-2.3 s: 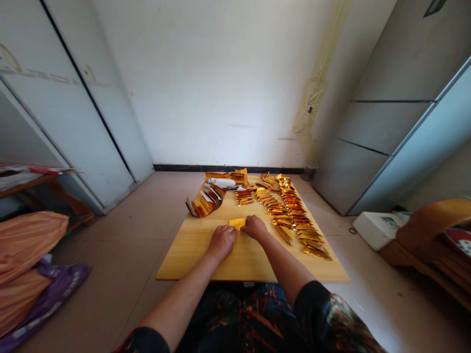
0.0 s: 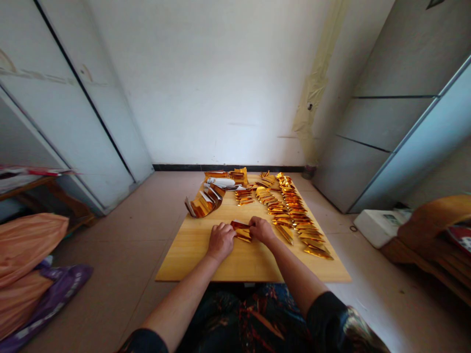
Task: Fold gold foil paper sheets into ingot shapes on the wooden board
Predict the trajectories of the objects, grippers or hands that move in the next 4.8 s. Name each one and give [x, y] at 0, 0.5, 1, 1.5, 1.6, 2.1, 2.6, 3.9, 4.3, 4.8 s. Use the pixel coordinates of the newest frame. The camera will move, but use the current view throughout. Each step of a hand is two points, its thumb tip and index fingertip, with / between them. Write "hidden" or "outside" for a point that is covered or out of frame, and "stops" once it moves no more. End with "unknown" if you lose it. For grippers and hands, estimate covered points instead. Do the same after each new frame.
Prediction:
left hand: [233, 235]/[235, 237] [235, 237]/[236, 236] [235, 236]/[236, 237] [232, 239]/[231, 240] [230, 241]/[231, 240] [231, 233]/[240, 228] [232, 241]/[240, 236] [238, 247]/[245, 239] [235, 245]/[241, 237] [234, 245]/[239, 232]
right hand: [253, 228]/[249, 228] [251, 230]/[248, 223] [243, 232]/[244, 231] [246, 239]/[245, 236] [245, 240]/[245, 239] [245, 240]/[244, 239] [247, 243]/[246, 242] [247, 231]/[243, 229] [241, 236]/[240, 231] [239, 239]/[240, 232]

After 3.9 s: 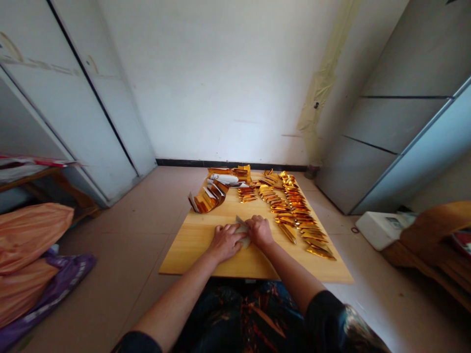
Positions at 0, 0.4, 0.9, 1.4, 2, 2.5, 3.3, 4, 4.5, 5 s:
right hand: [249, 228]/[246, 226] [243, 233]/[242, 228] [241, 236]/[243, 229] [253, 242]/[251, 240] [252, 242]/[250, 240] [251, 241]/[250, 239] [248, 242]/[249, 243] [250, 235]/[252, 238] stops

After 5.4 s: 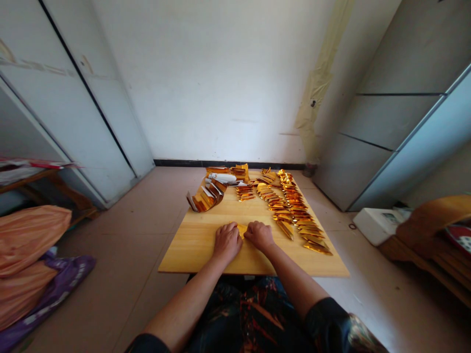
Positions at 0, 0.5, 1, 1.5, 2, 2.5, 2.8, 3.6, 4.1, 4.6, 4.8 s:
left hand: [238, 237]/[239, 236] [237, 237]/[241, 236] [235, 238]/[241, 236] [236, 237]/[243, 235] [238, 233]/[242, 235] [234, 240]/[240, 235] [234, 237]/[239, 234] [229, 239]/[237, 239] [227, 240]/[236, 239] [225, 240]/[235, 239] [223, 241]/[234, 239]
right hand: [247, 233]/[250, 233] [250, 232]/[250, 232] [248, 233]/[249, 233] [253, 232]/[249, 232] [249, 237]/[243, 239] [242, 243]/[239, 242] [241, 241]/[239, 241] [241, 240]/[240, 241] [241, 240]/[239, 238] stops

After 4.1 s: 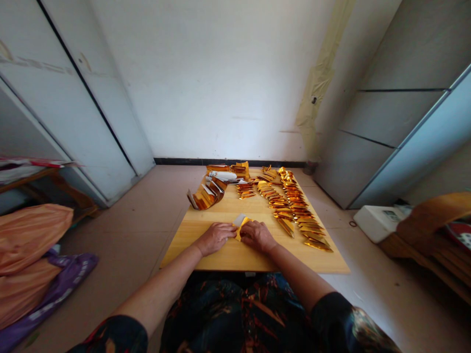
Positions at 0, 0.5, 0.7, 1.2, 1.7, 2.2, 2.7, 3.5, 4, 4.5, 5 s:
left hand: [228, 237]/[237, 237] [225, 237]/[236, 236] [224, 238]/[235, 236] [232, 241]/[236, 239] [236, 237]/[237, 237] [234, 236]/[234, 238] [232, 234]/[232, 239] [235, 230]/[233, 233] stops
right hand: [242, 237]/[240, 235] [241, 237]/[237, 234] [241, 237]/[237, 234] [241, 238]/[236, 234] [238, 235]/[235, 232] [241, 235]/[240, 236] [242, 229]/[243, 232] stops

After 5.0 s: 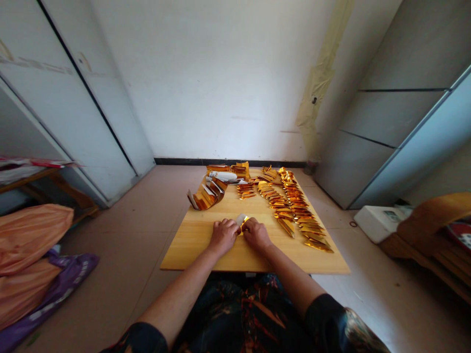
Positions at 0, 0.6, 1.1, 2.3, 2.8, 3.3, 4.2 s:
left hand: [237, 231]/[240, 233] [231, 232]/[233, 234] [231, 235]/[234, 234] [234, 235]/[236, 236] [233, 236]/[236, 236] [231, 242]/[237, 239] [229, 242]/[235, 239]
right hand: [246, 229]/[243, 231] [242, 242]/[240, 243] [242, 240]/[244, 244] [246, 240]/[244, 235] [246, 235]/[246, 237] [245, 230]/[247, 233] [244, 230]/[245, 231]

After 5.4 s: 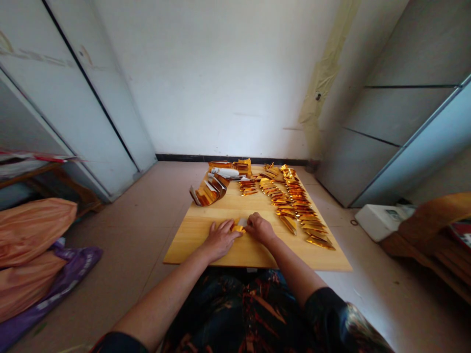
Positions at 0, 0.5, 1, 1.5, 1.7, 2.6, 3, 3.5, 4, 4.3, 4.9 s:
right hand: [248, 226]/[249, 225] [248, 230]/[248, 227] [251, 226]/[243, 223] [247, 231]/[241, 229] [246, 232]/[242, 231] [243, 240]/[241, 236] [240, 236]/[239, 240] [240, 235]/[239, 237] [241, 231]/[242, 233] stops

